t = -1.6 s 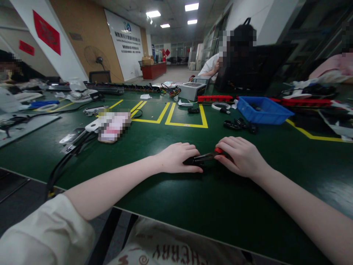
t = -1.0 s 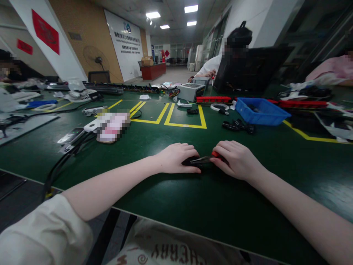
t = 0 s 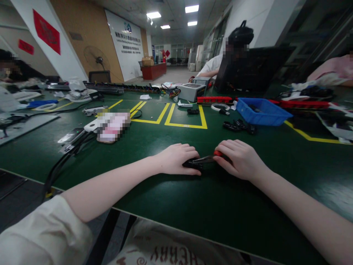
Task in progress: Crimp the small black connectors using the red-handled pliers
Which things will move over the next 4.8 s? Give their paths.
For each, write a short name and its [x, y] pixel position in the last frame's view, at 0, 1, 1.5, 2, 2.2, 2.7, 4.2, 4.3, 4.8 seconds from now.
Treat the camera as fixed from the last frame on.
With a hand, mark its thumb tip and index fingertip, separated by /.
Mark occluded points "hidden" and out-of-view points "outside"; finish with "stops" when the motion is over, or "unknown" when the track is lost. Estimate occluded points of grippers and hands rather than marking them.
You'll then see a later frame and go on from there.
left hand: [201, 175]/[196, 162] [201, 175]/[197, 162] [201, 174]/[197, 162] [201, 169]/[195, 159] [200, 168]/[195, 158] [201, 165]/[195, 155] [201, 171]/[198, 160] stops

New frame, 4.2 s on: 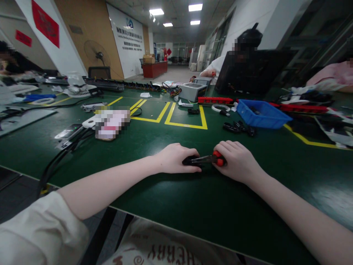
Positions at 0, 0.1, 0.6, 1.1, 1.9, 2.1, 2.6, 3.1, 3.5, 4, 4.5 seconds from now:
red-handled pliers: [217, 158] [216, 159] [217, 160] [216, 161] [229, 151] [225, 156] [222, 158] [227, 164] [224, 164] [225, 161] [225, 160]
left hand: [200, 171]/[197, 160] [201, 172]/[198, 160] [201, 172]/[198, 163] [198, 174]/[202, 160] [204, 168]/[207, 154] unknown
right hand: [215, 158]/[216, 156] [215, 159]/[216, 157] [214, 161]/[215, 159] [213, 162]/[215, 161] [224, 153]/[228, 150] [219, 157]/[222, 153] [218, 161]/[218, 156] [222, 165]/[219, 159] [220, 164]/[217, 156] [219, 164]/[220, 156] [216, 166]/[220, 155]

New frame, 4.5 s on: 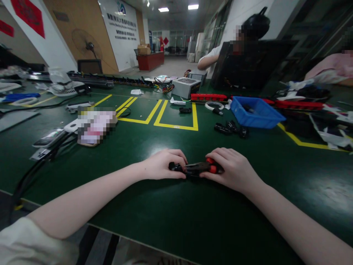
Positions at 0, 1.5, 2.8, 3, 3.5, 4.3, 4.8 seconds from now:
red-handled pliers: [210, 166] [214, 158] [210, 159] [210, 158] [210, 160] stops
small black plastic connector part: [182, 169] [178, 155] stops
left hand: [185, 178]/[184, 174] [179, 159]/[182, 156] [179, 162]/[182, 157] [179, 162]/[182, 158] [179, 162]/[182, 158] [178, 161]/[183, 159] [179, 163]/[185, 155]
right hand: [201, 173]/[207, 160] [221, 169]/[221, 152] [214, 166]/[216, 150] [215, 165]/[215, 149] [214, 166]/[215, 150] [214, 166]/[214, 152] [214, 169]/[214, 157]

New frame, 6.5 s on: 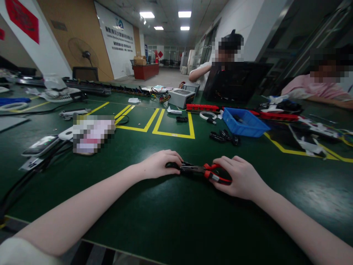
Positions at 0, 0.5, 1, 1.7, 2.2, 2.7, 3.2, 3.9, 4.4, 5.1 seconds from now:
red-handled pliers: [208, 171] [210, 171] [213, 166] [207, 170] [207, 172] [209, 167] [211, 165] [211, 164] [207, 167] [206, 167]
left hand: [178, 173]/[181, 169] [180, 177]/[180, 170] [179, 176]/[180, 170] [180, 174]/[180, 170] [179, 175]/[179, 170] [180, 181]/[179, 168] [181, 176]/[179, 163] [184, 179]/[186, 158] stops
right hand: [212, 178]/[212, 165] [216, 177]/[214, 161] [218, 172]/[217, 157] [212, 176]/[211, 161] [212, 179]/[211, 163] [213, 174]/[213, 160] [214, 171]/[216, 156] [214, 171]/[216, 155] [210, 174]/[211, 158] [209, 174]/[210, 159]

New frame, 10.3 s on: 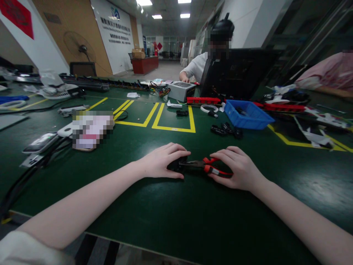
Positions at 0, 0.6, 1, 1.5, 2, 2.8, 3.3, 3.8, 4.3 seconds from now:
red-handled pliers: [207, 165] [208, 163] [210, 163] [208, 161] [208, 161] [208, 160] [214, 153] stops
small black plastic connector part: [176, 165] [177, 165] [176, 163] [176, 162] [176, 162] [176, 161] [177, 162] [177, 162] [182, 156]
left hand: [182, 178]/[192, 154] [184, 177]/[191, 155] [184, 175]/[190, 153] [183, 173]/[188, 152] [183, 173]/[188, 154] [184, 171]/[188, 154] [184, 173]/[190, 156] [181, 171]/[189, 159] [179, 165]/[191, 157]
right hand: [211, 172]/[210, 158] [211, 169]/[212, 153] [212, 169]/[213, 154] [214, 165]/[210, 152] [212, 167]/[209, 152] [216, 161]/[210, 149] [218, 159]/[215, 143] [213, 161]/[214, 147] [214, 164]/[216, 150]

